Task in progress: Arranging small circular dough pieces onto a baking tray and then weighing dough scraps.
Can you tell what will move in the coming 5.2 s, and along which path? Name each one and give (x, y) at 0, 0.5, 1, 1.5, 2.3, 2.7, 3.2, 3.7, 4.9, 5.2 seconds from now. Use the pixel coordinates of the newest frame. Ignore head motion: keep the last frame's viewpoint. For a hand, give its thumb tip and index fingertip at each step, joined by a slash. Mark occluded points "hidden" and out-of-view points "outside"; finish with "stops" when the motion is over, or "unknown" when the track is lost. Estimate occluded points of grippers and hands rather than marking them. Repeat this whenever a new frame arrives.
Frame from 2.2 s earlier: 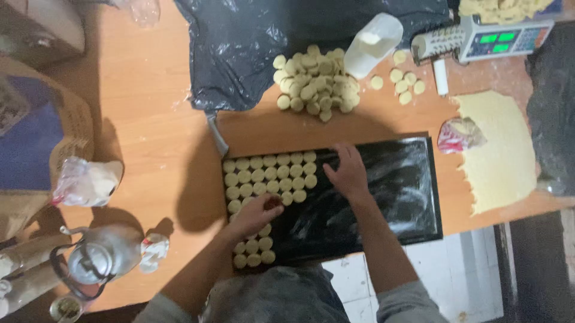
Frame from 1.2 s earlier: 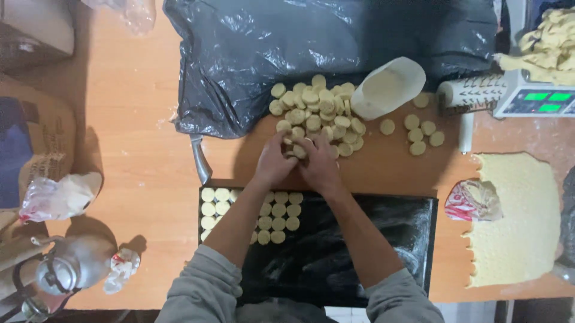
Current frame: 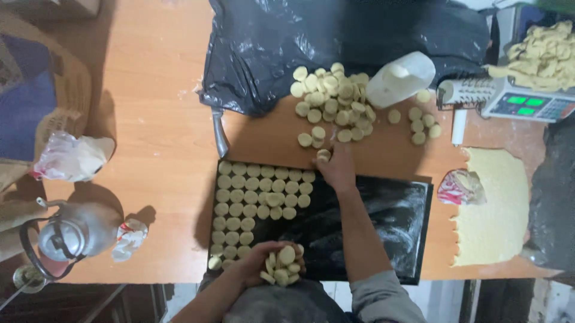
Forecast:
first handful of dough discs: (282, 266) (272, 272) (271, 263) (263, 266) (257, 289) (245, 292) stops
round dough disc: hidden hidden (324, 146) (326, 144) (317, 228) (316, 255) stops
round dough disc: hidden hidden hidden hidden (303, 257) (301, 256) (292, 237) hidden (288, 245) (285, 247)
left hand: (284, 243)/(299, 252) (276, 247)/(289, 258) (269, 235)/(289, 246) (266, 244)/(285, 248) (254, 262)/(279, 263) (241, 267)/(263, 263) (242, 271)/(265, 266) (245, 271)/(266, 266) (244, 265)/(267, 263) (245, 266)/(267, 265)
right hand: (315, 158)/(329, 144) (303, 144)/(324, 126) (277, 250)/(271, 231) (320, 142)/(337, 134) (316, 222)/(324, 211) (306, 252)/(314, 237) (294, 235)/(299, 222) (301, 219)/(312, 209) (291, 250)/(298, 236) (291, 245)/(296, 235)

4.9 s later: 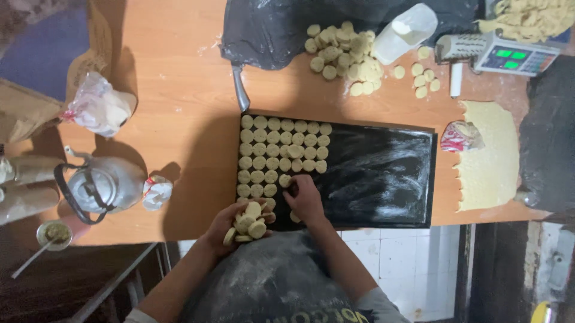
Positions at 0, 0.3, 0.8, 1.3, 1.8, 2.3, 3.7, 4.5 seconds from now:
first handful of dough discs: (248, 223) (247, 225) (246, 224) (242, 221) (250, 223) (257, 228) (258, 231) (259, 233)
round dough disc: (295, 152) (295, 152) (295, 152) (295, 182) (291, 180) (301, 191) stops
round dough disc: hidden hidden hidden hidden hidden hidden (317, 192) (340, 203)
left hand: (244, 201)/(264, 201) (244, 202)/(265, 203) (243, 201)/(264, 201) (240, 197)/(261, 198) (250, 201)/(269, 200) (265, 209)/(279, 216) (268, 210)/(274, 221) (259, 216)/(276, 214)
right hand: (285, 196)/(291, 182) (284, 190)/(289, 180) (286, 179)/(291, 173) (296, 188)/(303, 182) (291, 188)/(297, 177) (280, 208)/(274, 203) (306, 192)/(312, 186) (301, 220)/(312, 210)

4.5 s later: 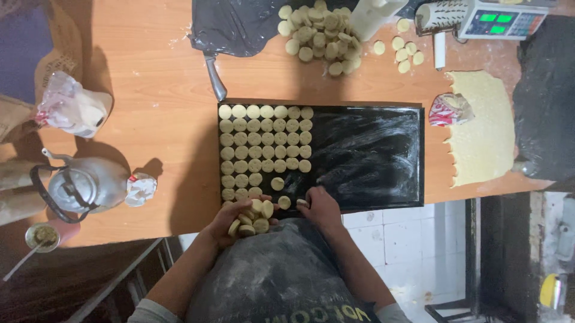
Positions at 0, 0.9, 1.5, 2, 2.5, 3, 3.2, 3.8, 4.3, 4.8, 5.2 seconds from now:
first handful of dough discs: (252, 218) (237, 229) (235, 233) (231, 233) (235, 233) (237, 233) (236, 233) (239, 232) (242, 228) stops
round dough disc: (284, 203) (284, 203) (284, 203) (284, 203) (284, 203) (284, 208) (294, 192) (293, 189) (288, 190) (317, 226) (317, 226)
round dough disc: (278, 184) (291, 189) (298, 187) (266, 197) stops
round dough disc: (302, 204) hidden hidden (313, 204) (308, 200) (290, 212) stops
round dough disc: hidden hidden hidden hidden hidden hidden hidden hidden hidden (275, 233) (299, 193)
left hand: (252, 200)/(270, 198) (234, 210)/(253, 206) (231, 215)/(252, 212) (227, 215)/(249, 210) (230, 214)/(249, 210) (233, 214)/(252, 211) (233, 214)/(253, 212) (236, 213)/(255, 209) (238, 210)/(258, 206) (245, 208)/(261, 206) (244, 207)/(262, 208)
right hand: (299, 204)/(310, 194) (287, 189)/(297, 185) (290, 180)/(299, 172) (301, 182)/(307, 172) (300, 186)/(309, 177) (285, 208)/(294, 203) (292, 190)/(298, 184) (298, 186)/(301, 179) (289, 193)/(293, 182) (271, 218)/(268, 202) (295, 194)/(300, 184)

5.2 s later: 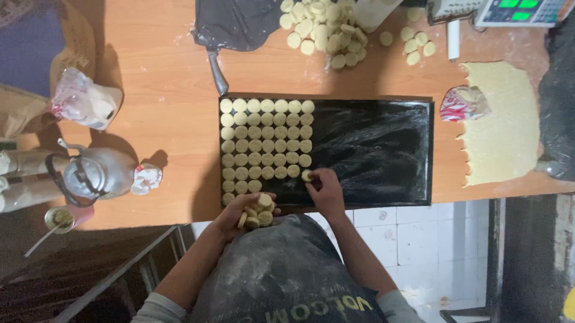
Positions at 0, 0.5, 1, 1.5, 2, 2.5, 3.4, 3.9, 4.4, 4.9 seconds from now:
first handful of dough discs: (258, 212) (258, 214) (260, 217) (260, 216) (261, 215) (261, 219) (271, 222) (272, 211) (269, 218) (269, 212)
round dough disc: (307, 176) (312, 173) (325, 167) stops
round dough disc: hidden hidden (289, 196) (294, 184) (289, 180) stops
round dough disc: hidden hidden hidden hidden (282, 208) (308, 179) (299, 180) stops
round dough disc: hidden hidden hidden hidden hidden hidden hidden (283, 209) (320, 186) (324, 179)
left hand: (258, 194)/(275, 196) (258, 195)/(275, 196) (263, 199)/(276, 203) (263, 200)/(275, 201) (265, 194)/(277, 198) (268, 209)/(277, 212) (275, 214)/(280, 214) (274, 213)/(280, 206) (279, 216)/(281, 213) (278, 205)/(281, 203)
right hand: (307, 185)/(313, 176) (309, 180)/(316, 171) (283, 202)/(287, 194) (295, 186)/(301, 180) (281, 209)/(285, 198) (308, 182)/(316, 174) (306, 192)/(313, 179) (301, 194)/(305, 185) (321, 187)/(327, 182) (317, 186)/(325, 175)

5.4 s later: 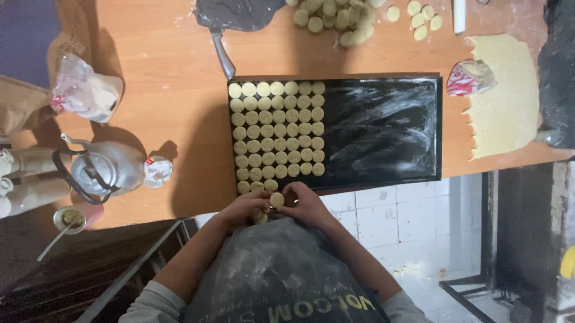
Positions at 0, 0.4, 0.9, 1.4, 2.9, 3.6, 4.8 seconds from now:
round dough disc: (277, 200) (272, 200) (291, 185) (286, 186) (280, 187) hidden hidden
left hand: (267, 205)/(275, 198) (266, 204)/(272, 205) (266, 199)/(272, 199) (267, 202)/(275, 201) (275, 199)/(276, 182) (294, 206)/(285, 180) (288, 188)/(288, 183)
right hand: (278, 207)/(284, 192) (281, 209)/(277, 191) (296, 183)/(298, 177) (290, 187)/(294, 183) (307, 189)/(314, 181) (303, 194)/(306, 186) (306, 180)/(311, 164)

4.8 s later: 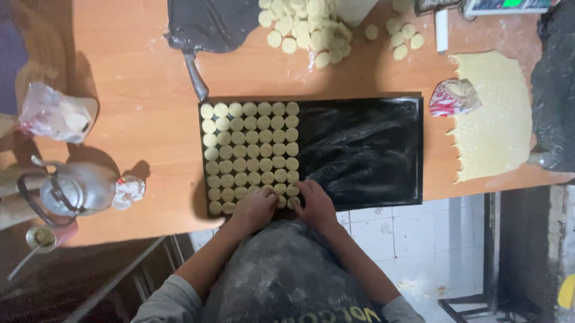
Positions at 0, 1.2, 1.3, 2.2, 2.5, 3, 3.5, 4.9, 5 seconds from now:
second handful of dough discs: hidden outside outside (285, 47) (273, 40) (245, 42) (235, 119) (252, 124) (253, 115)
left hand: (275, 205)/(275, 200) (273, 11)/outside (273, 24)/outside (276, 57)/(275, 38) (272, 44)/(274, 31) (233, 21)/(254, 20) (235, 102)/(255, 111) (252, 110)/(272, 114) (253, 99)/(272, 105)
right hand: (293, 198)/(299, 182) outside (291, 15)/outside (292, 54)/(282, 25) (274, 52)/(273, 28) (234, 30)/outside (246, 32)/(250, 9) (287, 75)/(292, 63) (280, 82)/(285, 72)

